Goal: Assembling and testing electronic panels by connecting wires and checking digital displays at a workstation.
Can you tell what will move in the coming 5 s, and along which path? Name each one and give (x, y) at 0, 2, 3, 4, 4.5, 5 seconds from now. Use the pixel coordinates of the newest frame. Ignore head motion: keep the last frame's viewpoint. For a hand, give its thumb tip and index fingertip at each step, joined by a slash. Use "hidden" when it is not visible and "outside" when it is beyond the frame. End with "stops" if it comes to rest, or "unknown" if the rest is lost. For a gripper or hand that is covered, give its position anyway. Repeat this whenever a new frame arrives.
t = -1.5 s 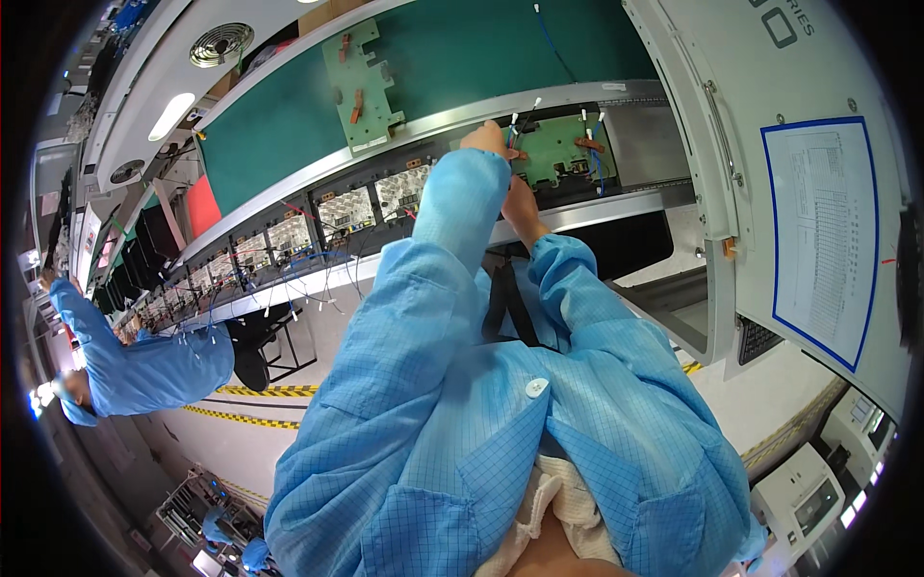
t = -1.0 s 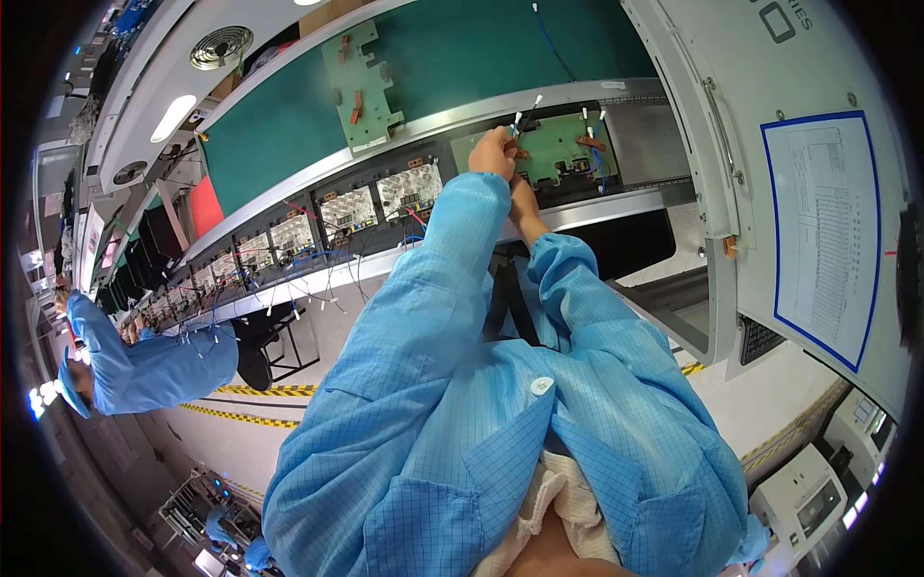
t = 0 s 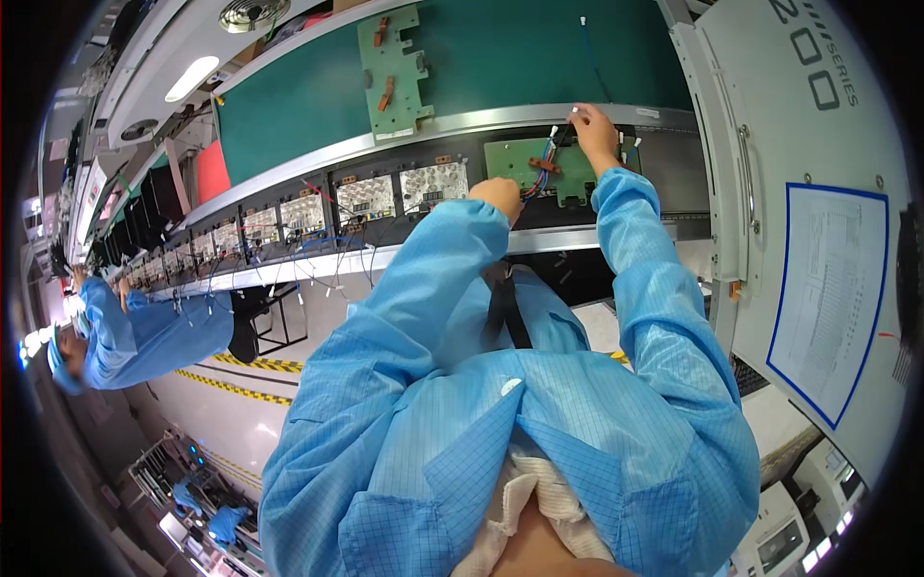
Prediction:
left hand: (522, 204)/(509, 204) (423, 394)/(425, 384) (424, 246)/(418, 244) (543, 368)/(543, 366) (686, 449)/(682, 447) (778, 401)/(773, 400)
right hand: (574, 114)/(580, 106) (550, 341)/(547, 341) (608, 415)/(601, 415) (587, 456)/(582, 451) (695, 425)/(693, 419) (803, 286)/(797, 277)

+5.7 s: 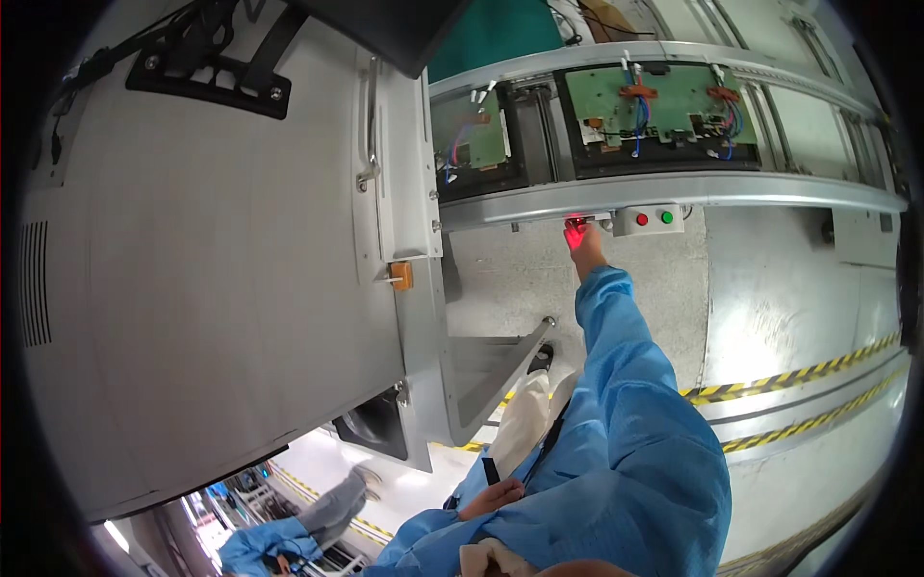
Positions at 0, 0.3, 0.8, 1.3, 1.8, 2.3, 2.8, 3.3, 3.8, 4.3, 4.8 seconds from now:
thin black wire: hidden hidden hidden (336, 457) (255, 415) (275, 328) (287, 314) (263, 339) (244, 358) (231, 374) (213, 373)
left hand: (521, 489)/(522, 494) (535, 482)/(539, 487) (454, 493)/(462, 493) (307, 463)/(313, 462) (249, 419)/(252, 415) (257, 329)/(263, 328) (290, 313)/(296, 316) (271, 313)/(278, 316) (246, 367)/(250, 366) (217, 377)/(220, 376) (197, 385)/(199, 383)
right hand: (580, 223)/(577, 217) (591, 220)/(582, 215) (559, 380)/(562, 375) (354, 455)/(353, 449) (263, 416)/(264, 417) (286, 324)/(289, 322) (280, 316)/(284, 314) (329, 298)/(335, 298) (271, 379)/(273, 380) (241, 368)/(242, 368) (227, 356)/(231, 358)

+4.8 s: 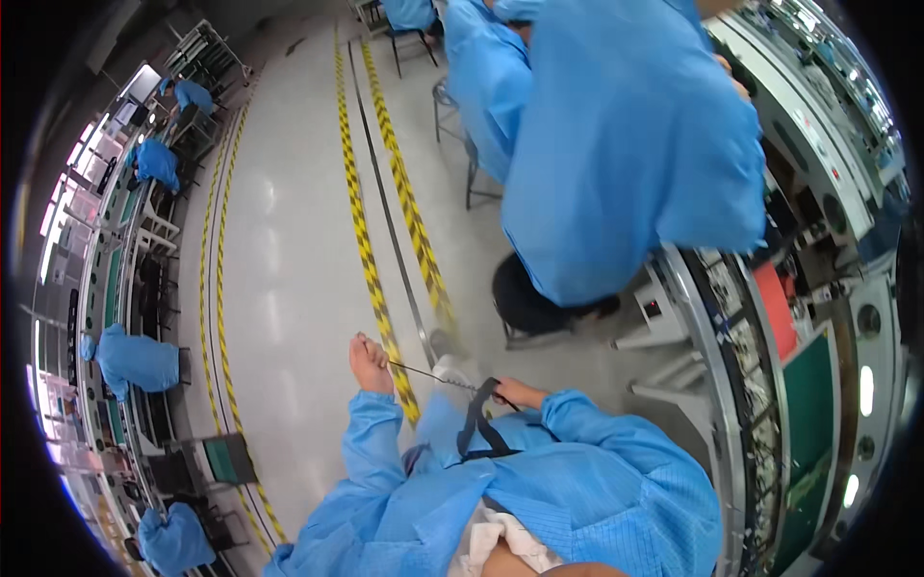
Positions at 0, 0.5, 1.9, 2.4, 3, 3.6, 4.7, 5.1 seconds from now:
thin black wire: (427, 375) (380, 208) hidden hidden hidden hidden (357, 204) (369, 307)
handful of metal springs: hidden hidden hidden hidden (607, 55) (611, 30) (316, 175) (320, 363)
left hand: (353, 337)/(366, 339) (339, 167)/(346, 169) (390, 89)/(386, 92) (363, 96)/(362, 99) (375, 91)/(373, 95) (385, 85)/(381, 88) (357, 210)/(350, 208) (382, 339)/(374, 325)
right hand: (490, 388)/(490, 397) (419, 238)/(415, 240) outside (605, 46)/(613, 42) (605, 59)/(616, 53) (617, 25)/(622, 27) (326, 164)/(330, 166) (329, 365)/(331, 373)

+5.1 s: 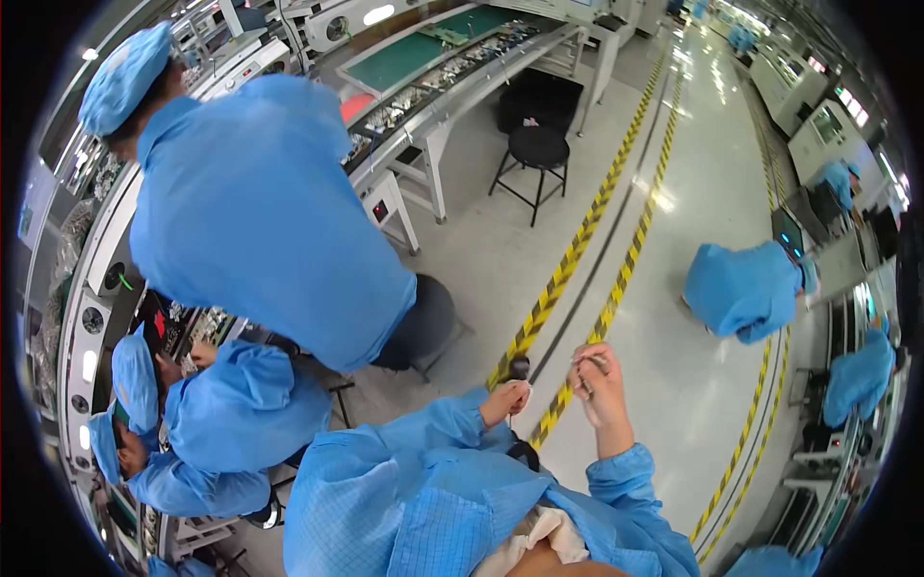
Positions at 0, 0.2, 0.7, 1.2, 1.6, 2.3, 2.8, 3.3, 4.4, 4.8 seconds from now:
thin black wire: (510, 417) (535, 299) (527, 143) (491, 101) (483, 92) hidden hidden hidden hidden hidden
handful of metal springs: (589, 374) (633, 258) (590, 95) (506, 21) outside (423, 48) (425, 49) (425, 49) hidden hidden
left hand: (526, 381)/(522, 400) (528, 271)/(533, 293) (501, 134)/(511, 143) (490, 97)/(493, 107) (490, 88)/(493, 97) (526, 111)/(527, 117) (516, 105)/(516, 111) (525, 88)/(523, 94) (545, 50)/(543, 54) (512, 15)/(511, 16)
right hand: (582, 364)/(586, 355) (626, 247)/(629, 241) (582, 90)/(582, 88) (501, 16)/(500, 15) outside (426, 48)/(424, 50) (427, 51)/(417, 49) (491, 11)/(485, 12) (499, 44)/(495, 42) (502, 29)/(499, 27)

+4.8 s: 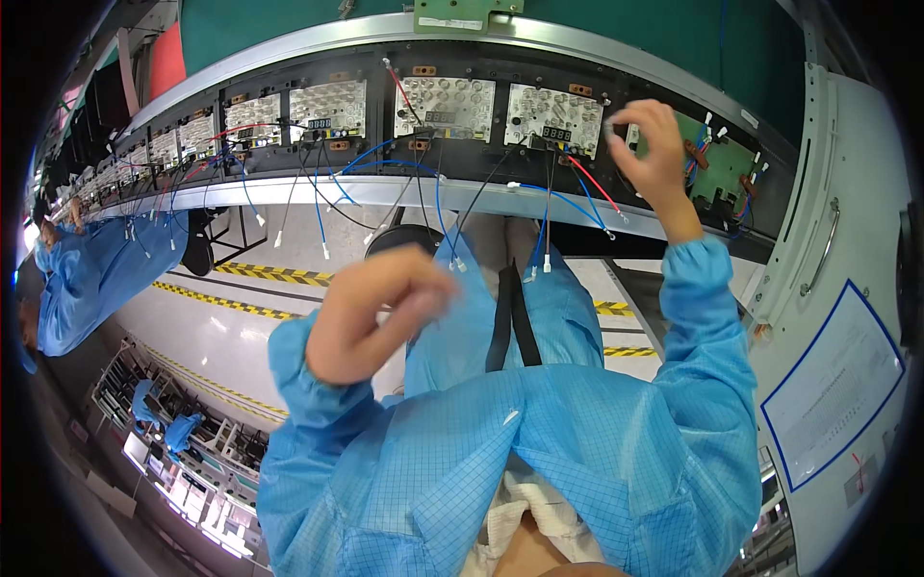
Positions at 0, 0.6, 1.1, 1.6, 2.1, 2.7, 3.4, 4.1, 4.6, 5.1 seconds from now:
small metal spring: (608, 125) (612, 248) (628, 201) (591, 142) (591, 138) (587, 133) (591, 140) (594, 137) (586, 134) hidden
left hand: (442, 312)/(461, 293) (600, 240)/(607, 234) (592, 216)/(589, 188) (518, 229)/(535, 230) (516, 233)/(533, 234) (509, 232)/(526, 231) (505, 234)/(523, 233) (501, 231)/(520, 231) (499, 231)/(517, 232) (503, 226)/(515, 211)
right hand: (615, 141)/(618, 128) (601, 276)/(622, 252) (623, 213)/(631, 193) (598, 146)/(602, 136) (599, 141)/(602, 133) (592, 140)/(597, 132) (601, 146)/(604, 138) (601, 145)/(604, 136) (594, 142)/(598, 135) (604, 130)/(604, 120)

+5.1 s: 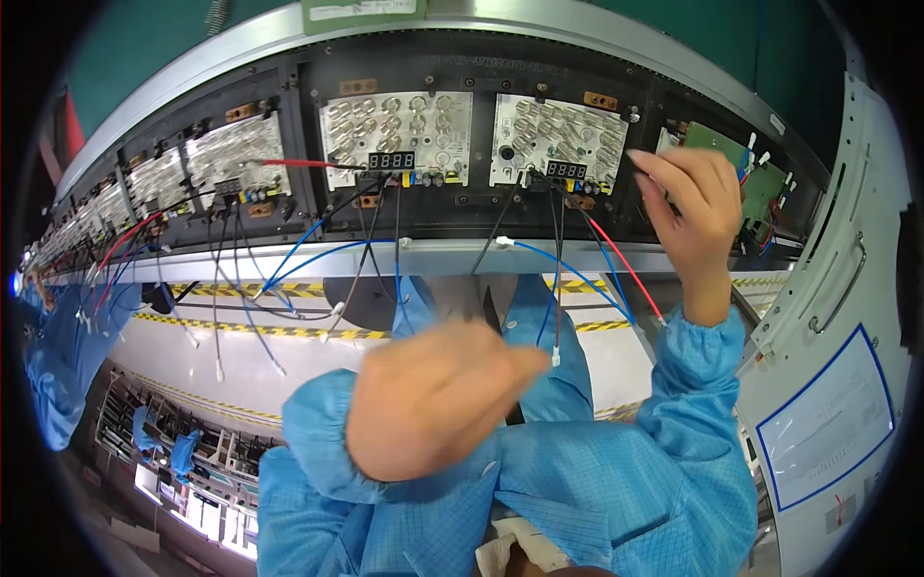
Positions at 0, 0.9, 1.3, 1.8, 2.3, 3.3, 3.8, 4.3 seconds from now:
small metal spring: hidden hidden hidden hidden hidden (740, 155) (633, 151) (603, 147)
left hand: (513, 381)/(529, 358) (501, 164)/(503, 152) (484, 216)/(487, 201) (236, 453)/(242, 448) (250, 7)/(231, 0) outside outside outside
right hand: (640, 172)/(646, 164) (594, 146)/(586, 138) (591, 138)/(582, 129) (664, 95)/(653, 70) outside (767, 175)/(727, 133) (635, 167)/(638, 150) (612, 152)/(611, 142)

